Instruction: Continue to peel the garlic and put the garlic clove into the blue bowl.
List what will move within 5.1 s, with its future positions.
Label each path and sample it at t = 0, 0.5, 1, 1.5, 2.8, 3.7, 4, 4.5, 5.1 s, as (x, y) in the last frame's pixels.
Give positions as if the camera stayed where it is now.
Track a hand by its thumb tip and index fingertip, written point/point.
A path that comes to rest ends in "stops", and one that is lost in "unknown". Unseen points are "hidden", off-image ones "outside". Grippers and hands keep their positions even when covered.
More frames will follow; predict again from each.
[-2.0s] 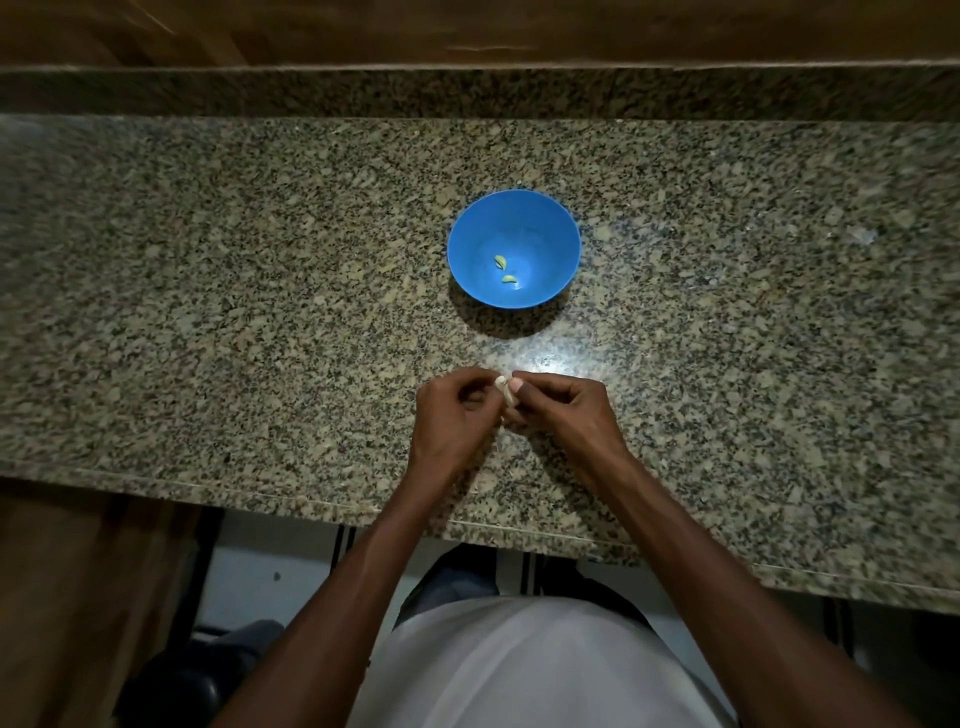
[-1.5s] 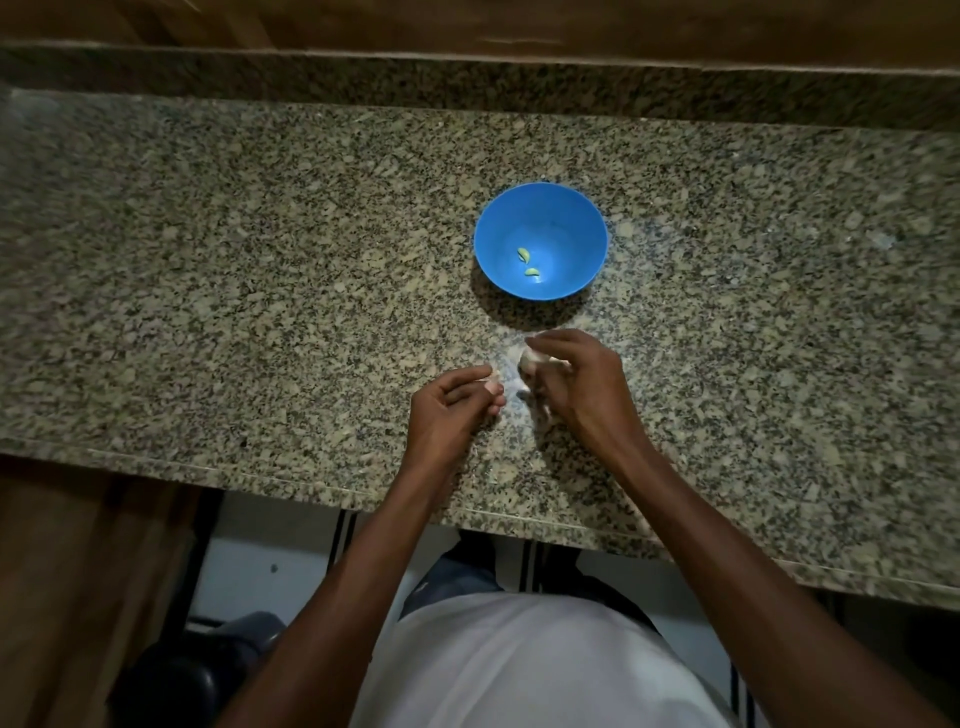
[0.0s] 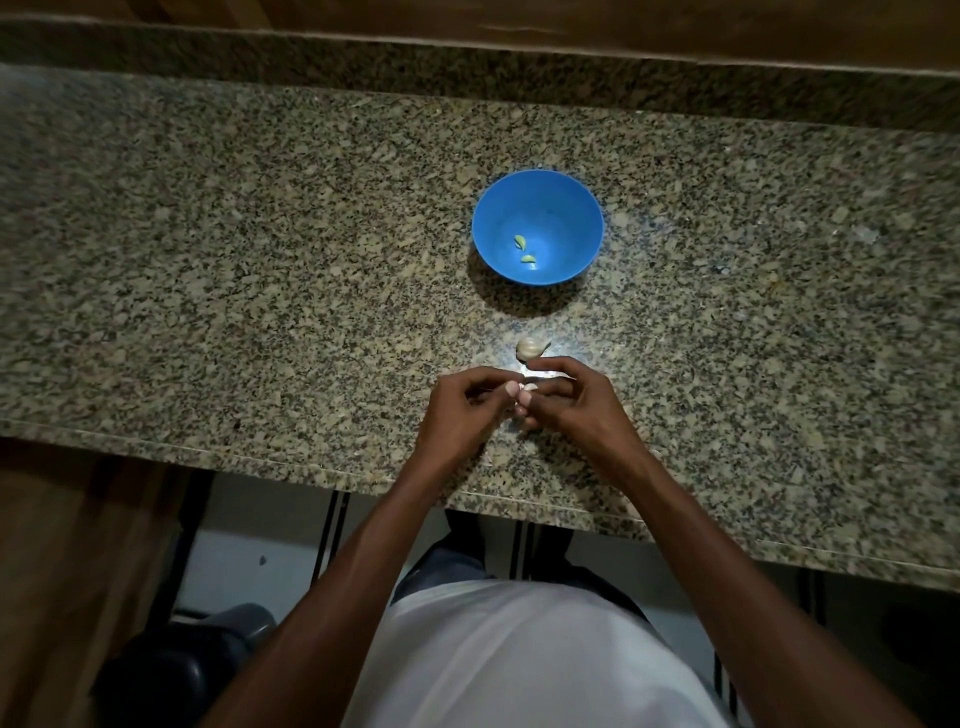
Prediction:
left hand: (512, 387)/(518, 378) (528, 393)/(526, 388) (526, 394)/(512, 373) (494, 391)/(480, 354) (508, 390)/(515, 377) (512, 387)/(515, 398) (511, 398)/(516, 401) (502, 388)/(507, 386) (504, 386)/(505, 385)
right hand: (523, 396)/(527, 372) (532, 401)/(533, 393) (531, 400)/(532, 392) (553, 400)/(549, 411) (522, 393)/(525, 380) (532, 394)/(523, 396) (528, 398)/(523, 397) (522, 394)/(522, 389) (520, 392)/(515, 391)

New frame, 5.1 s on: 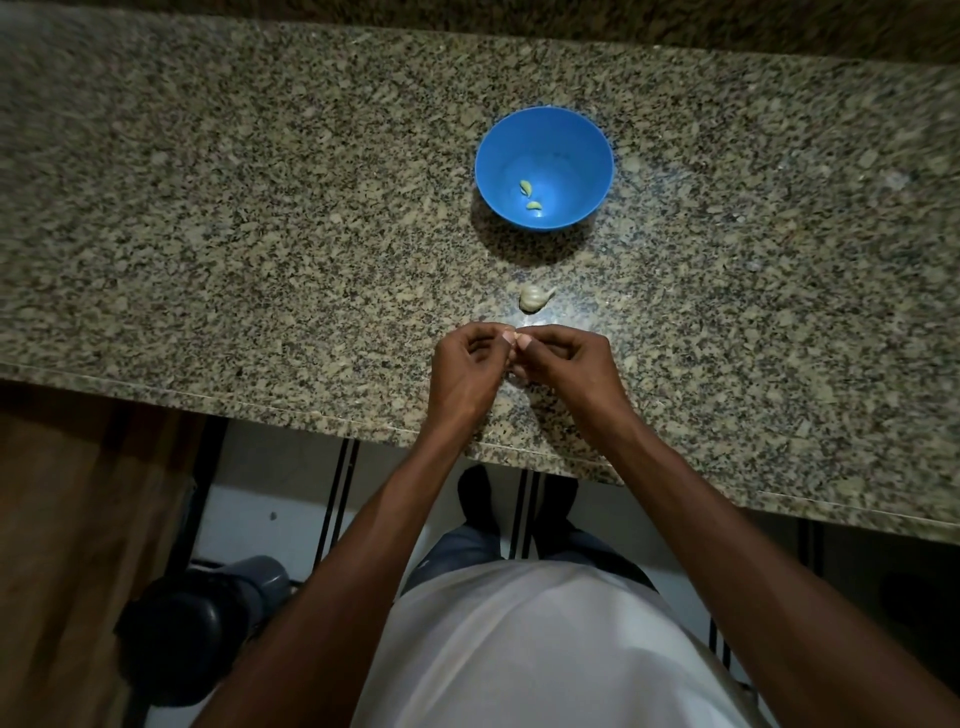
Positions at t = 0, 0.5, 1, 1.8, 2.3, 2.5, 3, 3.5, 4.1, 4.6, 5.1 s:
small garlic clove: (516, 338) (519, 345) (515, 343) (522, 344) (517, 342) (516, 341) (521, 356) (517, 359) (519, 358) (586, 291) (594, 290)
garlic skin scraps: hidden hidden hidden hidden hidden hidden hidden hidden (502, 337) (490, 330) (470, 331)
left hand: (505, 334)/(506, 333) (503, 346)/(498, 328) (510, 352)/(507, 345) (512, 343)/(510, 342) (507, 338)/(505, 343) (509, 340)/(503, 342) (509, 362)/(512, 340) (507, 360)/(508, 349) (503, 344)/(502, 343) (493, 329)/(489, 330) (469, 335)/(465, 327)
right hand: (521, 338)/(517, 339) (523, 354)/(520, 345) (516, 348)/(520, 343) (527, 351)/(524, 352) (517, 344)/(517, 351) (515, 342)/(515, 353) (529, 356)/(521, 364) (526, 364)/(522, 369) (526, 358)/(522, 367) (591, 292)/(590, 284) (535, 350)/(527, 348)

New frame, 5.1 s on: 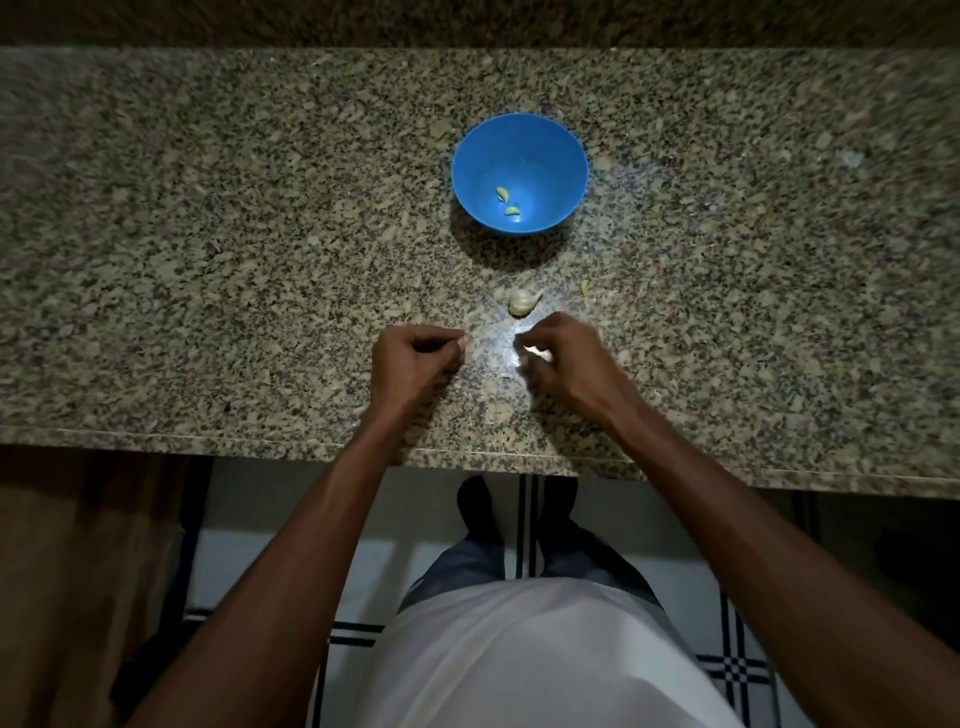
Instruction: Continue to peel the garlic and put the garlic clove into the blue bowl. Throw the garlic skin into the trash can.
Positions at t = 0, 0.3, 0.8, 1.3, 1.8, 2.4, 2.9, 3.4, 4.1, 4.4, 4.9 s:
garlic skin scraps: (463, 341) (446, 340) (441, 348) (423, 360) (415, 358) (411, 368) (241, 452) outside outside outside hidden
left hand: (463, 345)/(457, 337) (451, 347)/(443, 340) (437, 356)/(439, 341) (424, 361)/(424, 351) (415, 362)/(417, 352) (409, 373)/(411, 363) (246, 457)/(237, 449) outside outside outside (204, 727)/(210, 725)
right hand: (531, 353)/(522, 352) (507, 411)/(493, 399) (501, 425)/(481, 406) (481, 437)/(474, 420) (487, 419)/(476, 394) (491, 435)/(478, 422) (276, 431)/(269, 427) outside outside outside (194, 702)/(196, 705)

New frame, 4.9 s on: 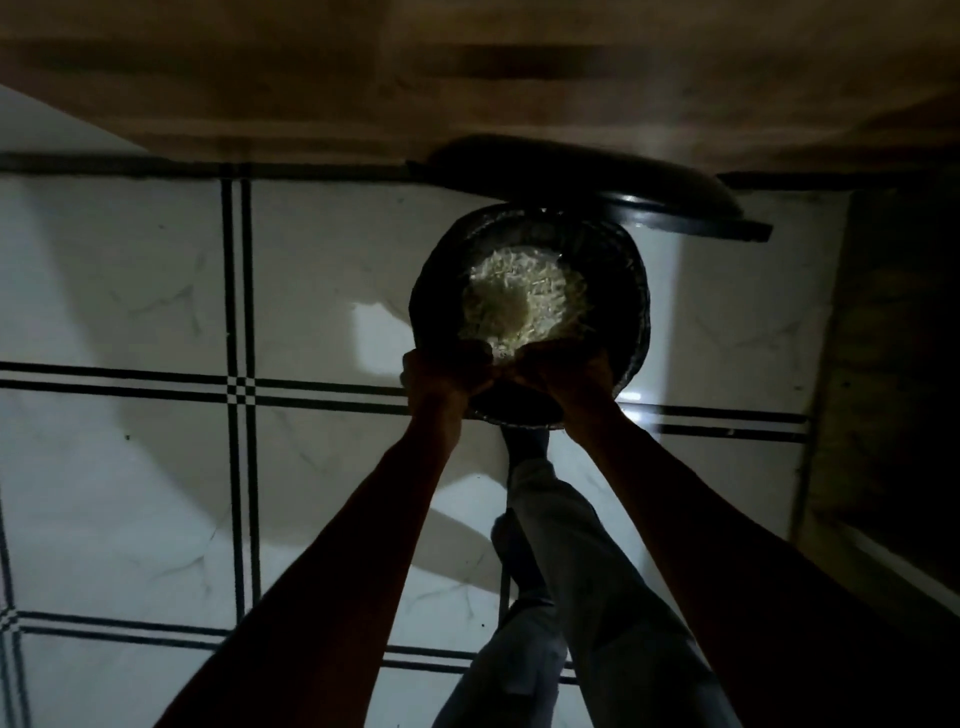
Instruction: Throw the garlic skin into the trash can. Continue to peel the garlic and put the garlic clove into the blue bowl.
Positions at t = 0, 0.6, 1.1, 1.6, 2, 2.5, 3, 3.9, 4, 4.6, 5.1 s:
left hand: (477, 365)/(471, 360) (477, 304)/(477, 294) (629, 401)/(648, 395) unknown
right hand: (532, 363)/(527, 368) (502, 313)/(512, 277) (799, 423)/(777, 408) unknown

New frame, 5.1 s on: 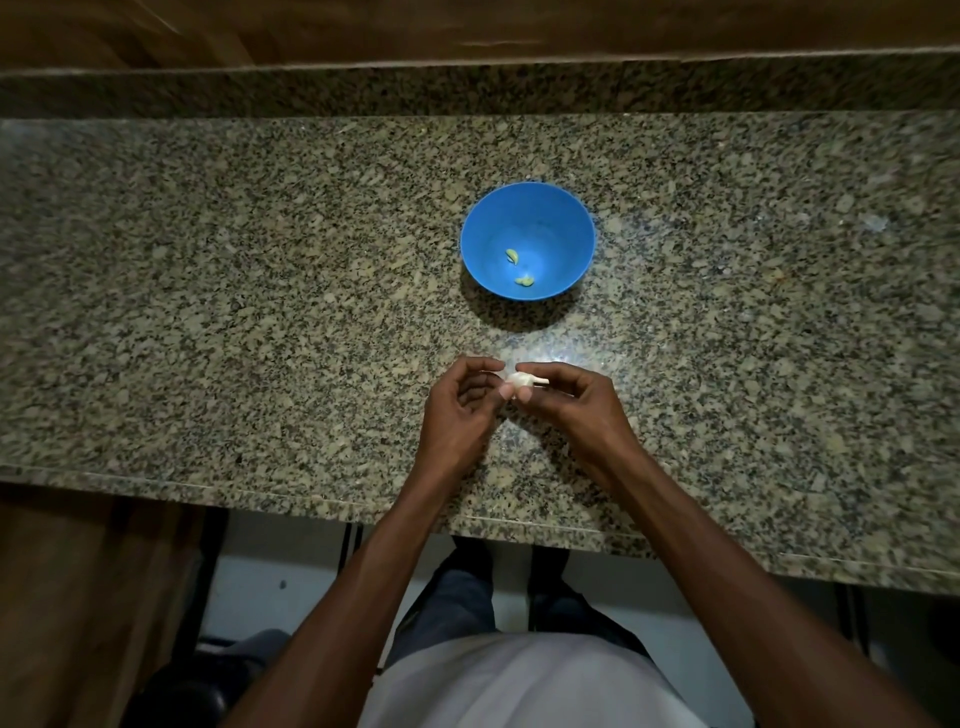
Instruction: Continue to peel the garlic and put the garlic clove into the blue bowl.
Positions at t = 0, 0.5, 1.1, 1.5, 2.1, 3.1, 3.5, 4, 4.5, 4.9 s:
garlic bulb: (522, 381) (523, 389) (522, 385) (519, 387) (530, 383) (498, 386) (485, 387) stops
small garlic clove: hidden hidden hidden hidden (496, 395) (517, 409) (526, 415) (518, 418) (479, 439) (479, 439)
left hand: (508, 386)/(501, 373) (509, 392)/(504, 386) (519, 386)/(507, 371) (518, 390)/(506, 378) (494, 398)/(489, 393) (511, 415)/(495, 389) (525, 413)/(498, 381) (471, 419)/(482, 402) (455, 421)/(445, 400) (448, 429)/(442, 401)
right hand: (515, 394)/(521, 369) (522, 405)/(518, 378) (516, 392)/(515, 374) (516, 397)/(518, 376) (529, 395)/(528, 374) (528, 411)/(520, 403) (530, 424)/(533, 412) (531, 419)/(521, 410) (512, 431)/(516, 437) (528, 456)/(522, 454)

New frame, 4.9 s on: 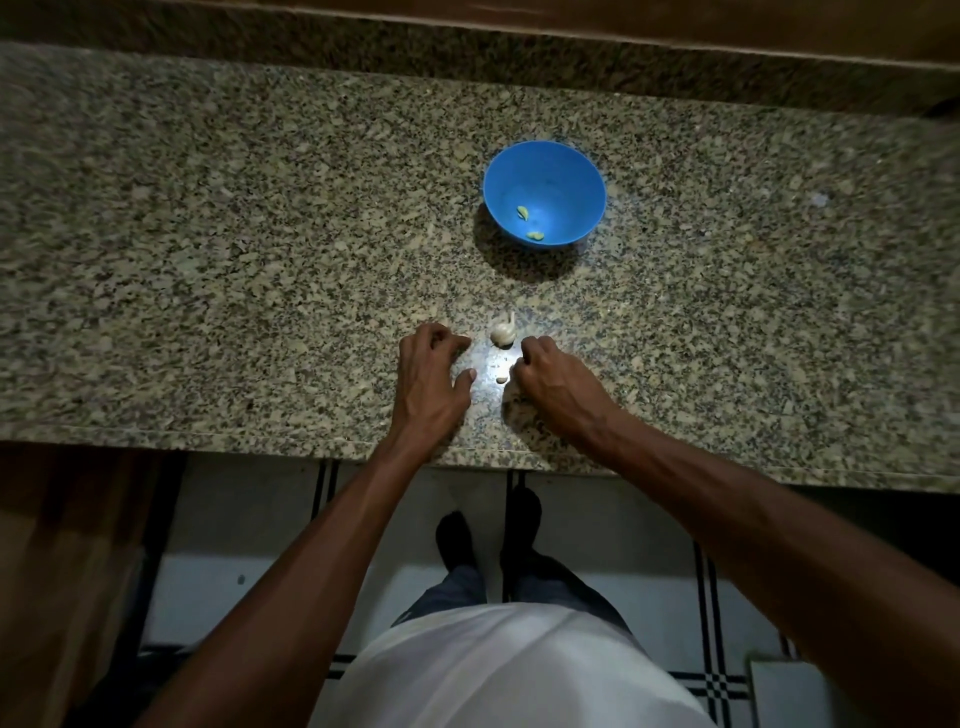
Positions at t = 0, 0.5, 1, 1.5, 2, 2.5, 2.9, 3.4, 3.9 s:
small garlic clove: (501, 380) (501, 381) (500, 380) (540, 363) (543, 341) (539, 338) (549, 333) (547, 347) (561, 336)
left hand: (471, 370)/(463, 344) (469, 369)/(463, 345) (469, 370)/(463, 347) (522, 366)/(529, 347) (533, 338)/(534, 334) (529, 330)/(528, 333) (539, 328)/(536, 331) (531, 337)/(547, 346) (543, 337)/(542, 329)
right hand: (545, 395)/(543, 391) (531, 379)/(529, 375) (522, 383)/(523, 379) (544, 366)/(542, 356) (545, 349)/(548, 342) (539, 342)/(548, 332) (555, 331)/(552, 322) (561, 348)/(552, 338) (562, 342)/(557, 338)

